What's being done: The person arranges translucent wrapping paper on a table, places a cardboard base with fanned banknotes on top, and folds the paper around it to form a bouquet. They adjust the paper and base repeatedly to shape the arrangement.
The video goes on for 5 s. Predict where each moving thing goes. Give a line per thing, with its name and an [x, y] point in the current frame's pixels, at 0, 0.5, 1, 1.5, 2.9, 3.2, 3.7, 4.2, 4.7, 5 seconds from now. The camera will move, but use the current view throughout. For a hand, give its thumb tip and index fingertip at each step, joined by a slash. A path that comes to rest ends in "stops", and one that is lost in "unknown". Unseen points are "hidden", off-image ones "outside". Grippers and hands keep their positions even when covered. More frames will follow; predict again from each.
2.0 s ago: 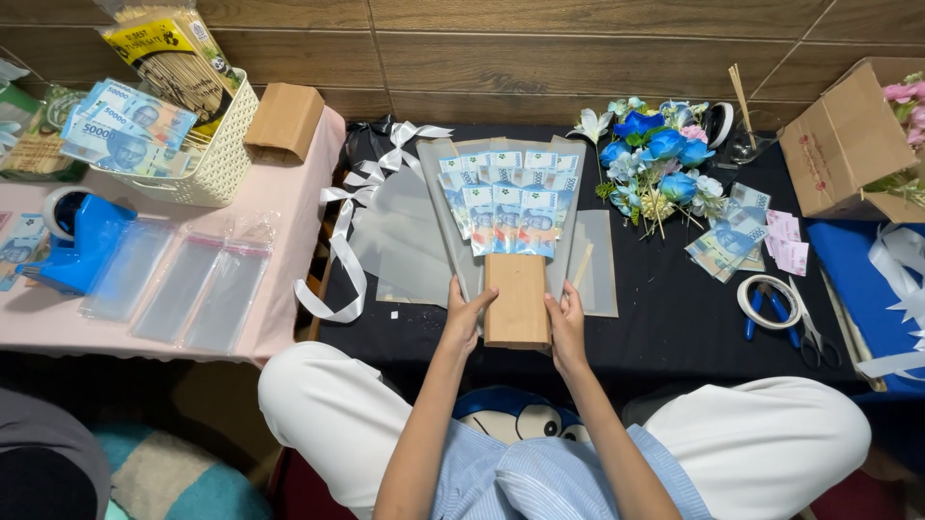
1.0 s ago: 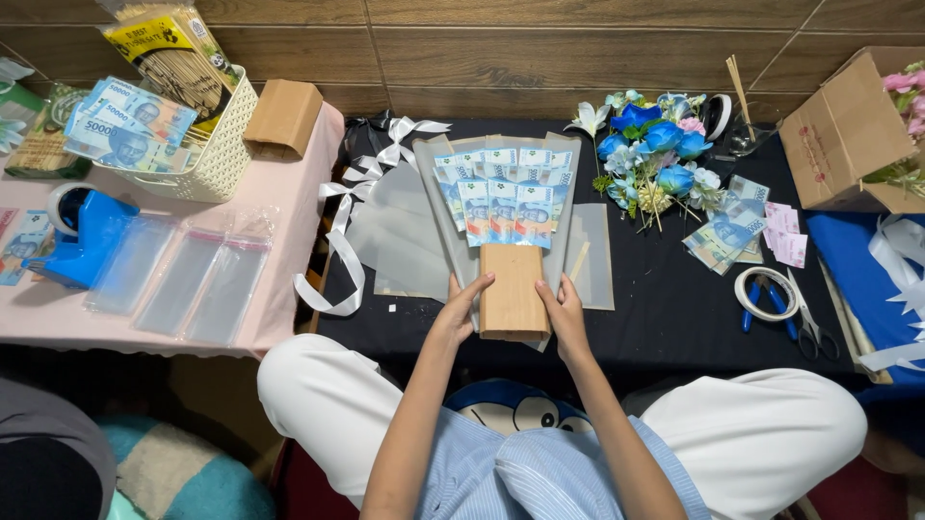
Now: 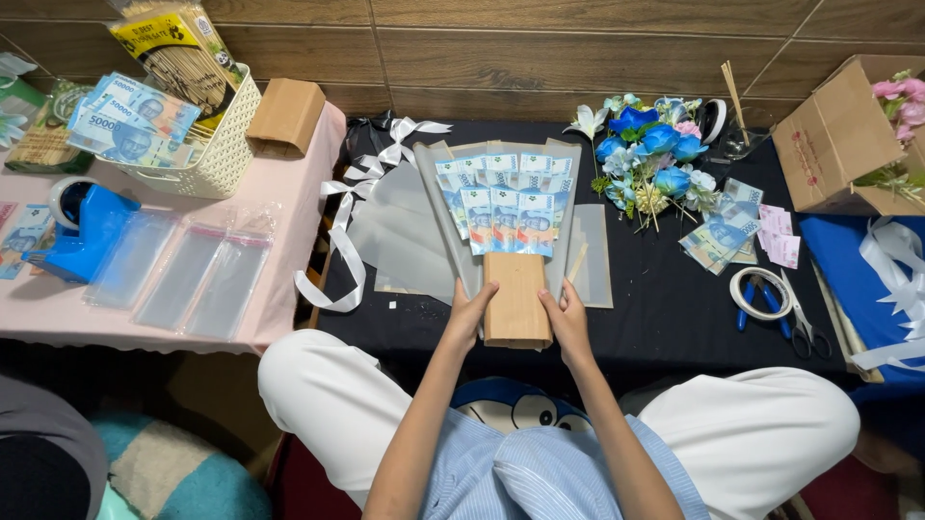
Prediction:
left hand: [506, 274]/[467, 270] [503, 282]/[469, 268] [502, 279]/[468, 276] [490, 283]/[472, 273] stops
right hand: [543, 288]/[561, 275] [541, 291]/[566, 267] [543, 291]/[560, 263] [541, 296]/[549, 268] [534, 292]/[538, 265] stops

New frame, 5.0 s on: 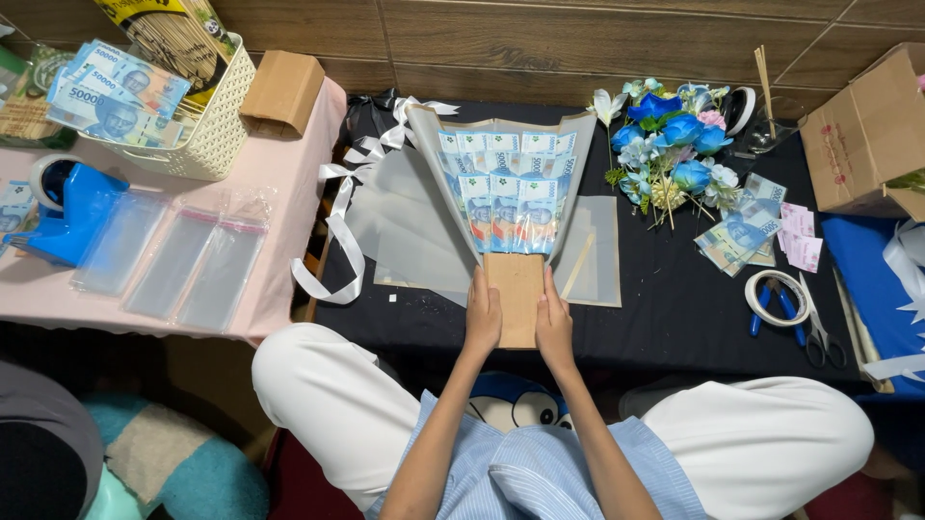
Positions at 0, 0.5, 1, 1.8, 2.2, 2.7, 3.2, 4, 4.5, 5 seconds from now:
folded translucent wrapping paper: [503, 228] [504, 227] [503, 228] [504, 230] [505, 228] [505, 229] [505, 229] [503, 232] [499, 237] [485, 239]
left hand: [491, 286]/[477, 265] [491, 286]/[477, 265] [491, 285]/[477, 262] [491, 287]/[479, 262] [508, 289]/[481, 260] [509, 289]/[481, 259] [509, 289]/[479, 259] [475, 295]/[441, 261] [477, 309]/[444, 269] [477, 309]/[443, 270]
right hand: [545, 297]/[547, 266] [545, 298]/[546, 268] [546, 300]/[547, 270] [546, 300]/[546, 270] [545, 300]/[545, 269] [545, 300]/[545, 270] [544, 301]/[545, 270] [560, 301]/[564, 284] [520, 316]/[545, 312] [538, 307]/[545, 315]

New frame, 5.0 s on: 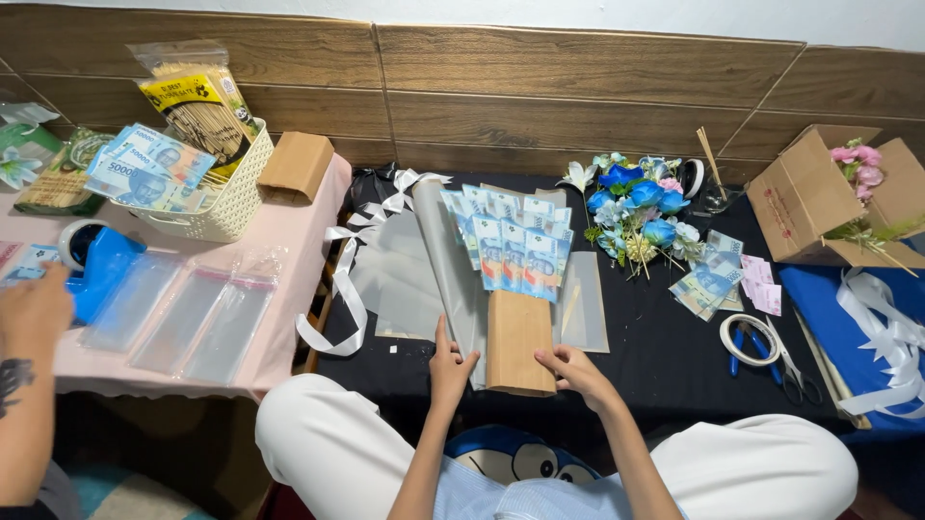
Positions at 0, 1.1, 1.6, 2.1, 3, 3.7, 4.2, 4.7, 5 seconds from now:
banknote fan on cardboard base: [517, 280] [557, 76] [524, 95] [511, 101] stops
folded translucent wrapping paper: [480, 289] [506, 313] hidden hidden [510, 304] stops
left hand: [475, 355]/[441, 319] [479, 382]/[446, 346] unknown
right hand: [532, 348]/[539, 360] [534, 178]/[549, 166] [516, 179]/[532, 165] [528, 184]/[553, 167] [552, 353]/[554, 325] [548, 365]/[556, 342] stops

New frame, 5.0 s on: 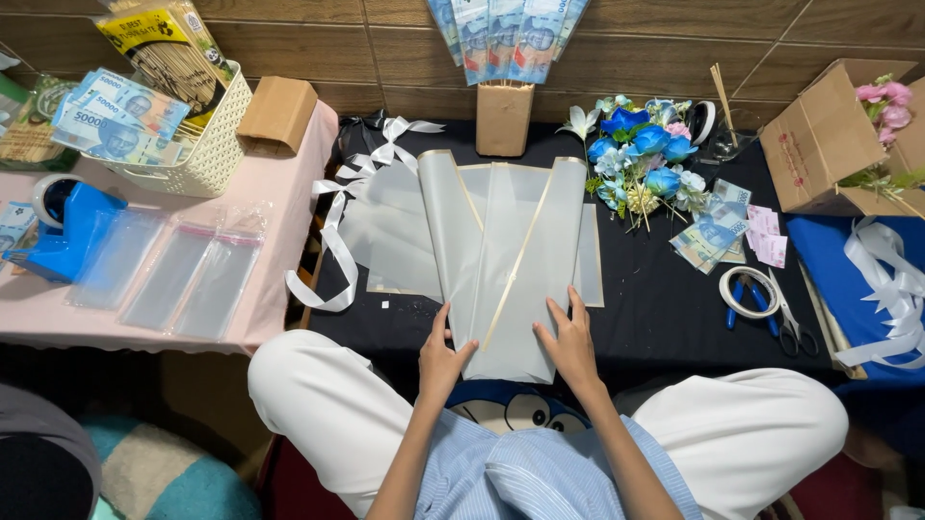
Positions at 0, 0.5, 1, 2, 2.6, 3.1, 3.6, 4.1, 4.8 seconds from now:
left hand: [475, 343]/[446, 305] [474, 342]/[445, 305] [433, 306]/[414, 292] [427, 258]/[415, 235] [425, 258]/[415, 236] [427, 258]/[415, 236] [428, 261]/[416, 239] stops
right hand: [536, 325]/[549, 301] [535, 325]/[548, 301] [588, 304]/[596, 283] [711, 154]/[710, 161] [712, 170]/[710, 172] [713, 170]/[711, 178] [741, 183]/[738, 187] [581, 267]/[568, 253] [501, 227]/[497, 207]

